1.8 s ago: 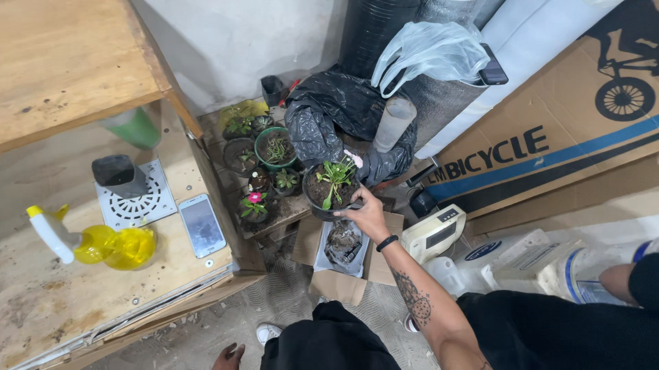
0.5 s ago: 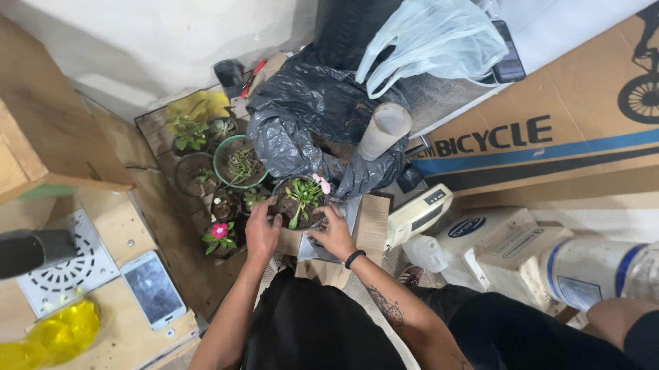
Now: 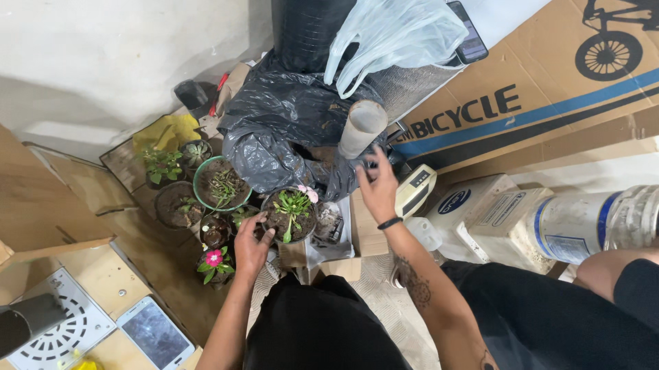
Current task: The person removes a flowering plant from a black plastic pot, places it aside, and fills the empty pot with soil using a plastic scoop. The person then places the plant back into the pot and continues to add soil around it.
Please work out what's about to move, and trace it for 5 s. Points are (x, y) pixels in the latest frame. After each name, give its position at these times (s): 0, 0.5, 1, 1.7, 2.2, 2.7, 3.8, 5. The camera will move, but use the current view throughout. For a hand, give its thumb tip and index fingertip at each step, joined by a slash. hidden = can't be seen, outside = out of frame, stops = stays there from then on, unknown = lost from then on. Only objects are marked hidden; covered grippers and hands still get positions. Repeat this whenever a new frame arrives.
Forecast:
translucent plastic cup: (361, 128) (373, 131) (374, 126) (375, 130) (382, 134) (423, 167) (380, 125) (374, 129)
left hand: (273, 231)/(265, 214) (271, 231)/(261, 216) (267, 229)/(258, 215) (267, 228)/(258, 215) (288, 172)/(283, 161) (321, 151)/(314, 145) (297, 152)/(295, 137) (258, 226)/(248, 224)
right hand: (359, 167)/(375, 145) (376, 143)/(391, 139) (373, 136)/(387, 130) (378, 148)/(391, 126) (386, 149)/(396, 145) (431, 184)/(439, 182) (385, 137)/(394, 136) (351, 178)/(354, 175)

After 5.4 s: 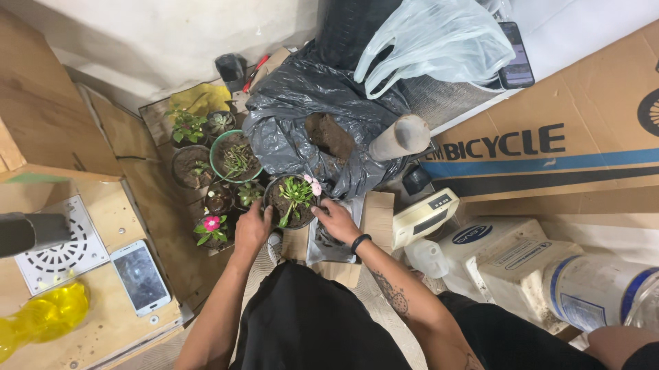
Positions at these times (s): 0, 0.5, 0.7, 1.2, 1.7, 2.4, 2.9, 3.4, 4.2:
black plastic pot: (291, 202) (290, 203) (290, 202) (291, 202) (290, 201) (292, 205) (299, 217) (341, 196) (340, 191)
plant with pale pink flowers: (297, 192) (296, 192) (296, 192) (296, 191) (295, 192) (298, 195) (302, 206) (353, 185) (353, 178)
left hand: (271, 208)/(265, 202) (269, 209)/(263, 203) (268, 209)/(263, 201) (269, 210)/(263, 203) (272, 210)/(265, 203) (273, 212)/(268, 202) (276, 228)/(273, 214) (288, 199)/(300, 183) (297, 165)/(339, 172)
right hand: (312, 206)/(318, 205) (398, 157)/(415, 145) (398, 152)/(408, 148) (389, 153)/(398, 150) (386, 150)/(399, 138) (316, 203)/(322, 204) (321, 210)/(327, 212) (363, 198)/(367, 197) (373, 188)/(375, 186)

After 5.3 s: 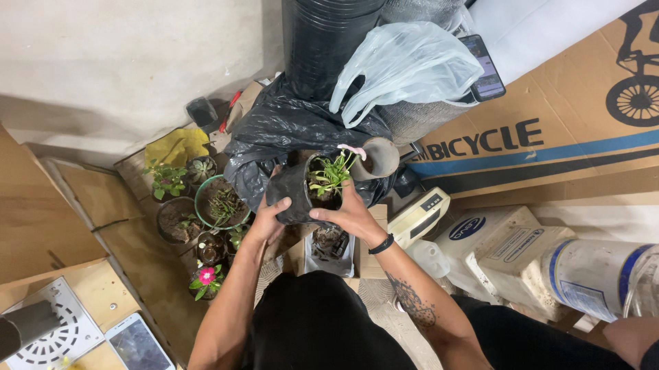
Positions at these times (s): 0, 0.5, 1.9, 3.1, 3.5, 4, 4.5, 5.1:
black plastic pot: (301, 192) (302, 190) (304, 161) (300, 158) (300, 155) (294, 157) (281, 150) (270, 146)
plant with pale pink flowers: (333, 174) (337, 172) (341, 152) (340, 140) (339, 143) (337, 152) (334, 155) (329, 148)
left hand: (289, 197)/(275, 167) (295, 193)/(275, 163) (302, 163)/(281, 127) (298, 158)/(262, 133) (302, 161)/(269, 126) (294, 164)/(261, 132) (275, 161)/(239, 132) (264, 157)/(226, 130)
right hand: (308, 214)/(338, 168) (314, 199)/(334, 174) (314, 152)/(303, 152) (324, 143)/(310, 147) (322, 144)/(307, 150) (321, 150)/(310, 157) (314, 162)/(329, 152) (318, 162)/(325, 168)

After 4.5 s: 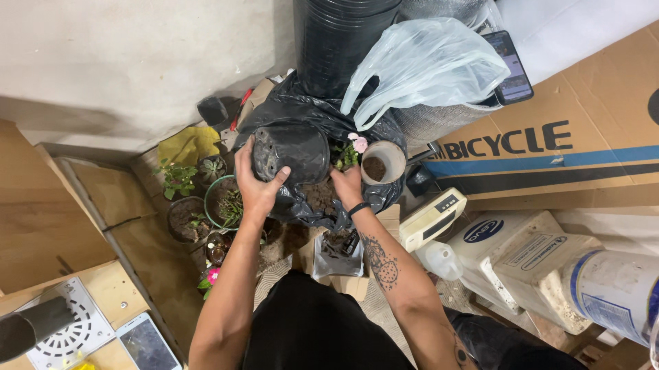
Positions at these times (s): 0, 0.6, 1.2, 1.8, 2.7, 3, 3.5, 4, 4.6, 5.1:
black plastic pot: (291, 153) (281, 149) (284, 150) (283, 151) (281, 157) (283, 161) (283, 178) (281, 189) (290, 196) (319, 157)
plant with pale pink flowers: (347, 155) (341, 149) (338, 139) (345, 128) (337, 140) (342, 142) (345, 146) (348, 150) (362, 172) (380, 176)
left hand: (285, 165)/(250, 134) (274, 160)/(237, 132) (276, 161)/(238, 133) (273, 160)/(237, 132) (272, 165)/(236, 139) (274, 171)/(239, 144) (272, 188)/(240, 161) (256, 197)/(238, 178) (249, 204)/(269, 196) (325, 176)/(312, 139)
right hand: (327, 163)/(342, 153) (330, 164)/(338, 171) (335, 162)/(345, 129) (334, 151)/(341, 131) (331, 150)/(342, 122) (338, 150)/(347, 121) (343, 149)/(353, 123) (347, 159)/(350, 136) (349, 180)/(356, 165) (368, 183)/(378, 164)

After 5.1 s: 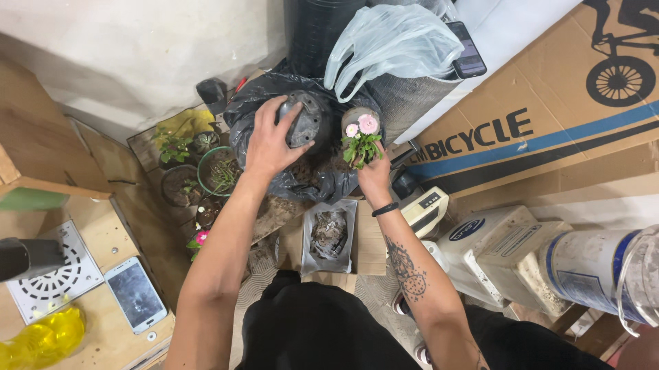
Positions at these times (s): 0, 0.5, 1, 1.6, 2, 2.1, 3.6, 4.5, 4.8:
black plastic pot: (307, 121) (298, 124) (281, 159) (279, 208) (252, 212) (254, 211) outside outside outside
plant with pale pink flowers: (362, 146) (358, 147) (339, 158) (323, 196) (299, 186) (300, 185) (309, 169) (316, 158) (322, 158)
left hand: (312, 141)/(300, 103) (297, 137)/(267, 103) (246, 177)/(254, 171) (269, 239)/(249, 220) (263, 243)/(220, 222) (245, 240)/(224, 219) outside (286, 212)/(272, 194) (336, 191)/(310, 167)
right hand: (351, 152)/(360, 135) (353, 157)/(357, 142) (324, 173)/(330, 156) (312, 214)/(315, 198) (289, 206)/(291, 193) (291, 205)/(292, 191) (301, 183)/(299, 170) (312, 177)/(315, 158) (320, 171)/(321, 153)

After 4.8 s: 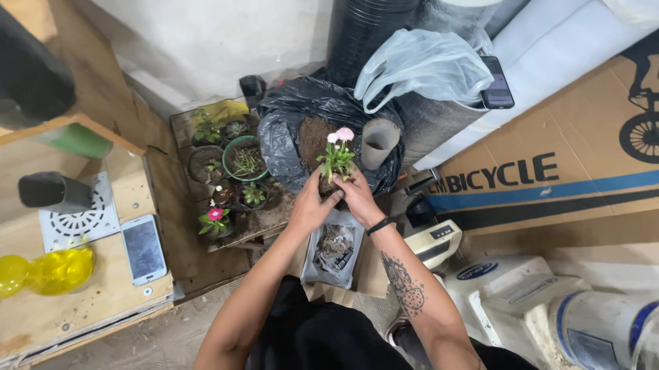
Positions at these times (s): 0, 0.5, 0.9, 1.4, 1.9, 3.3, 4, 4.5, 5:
plant with pale pink flowers: (336, 159) (336, 142) (345, 146) (338, 141) (341, 150) (349, 146) stops
left hand: (343, 191)/(324, 166) (344, 166)/(338, 153) (344, 159)/(341, 145) (343, 152)/(340, 142) (327, 166)/(322, 155) (318, 175)/(303, 186) (329, 141)/(333, 129) (286, 143)/(249, 122) (291, 140)/(295, 143)
right hand: (332, 171)/(337, 155) (343, 154)/(356, 139) (342, 149)/(353, 139) (334, 149)/(350, 143) (341, 153)/(354, 136) (344, 150)/(358, 139) (348, 153)/(360, 141) stops

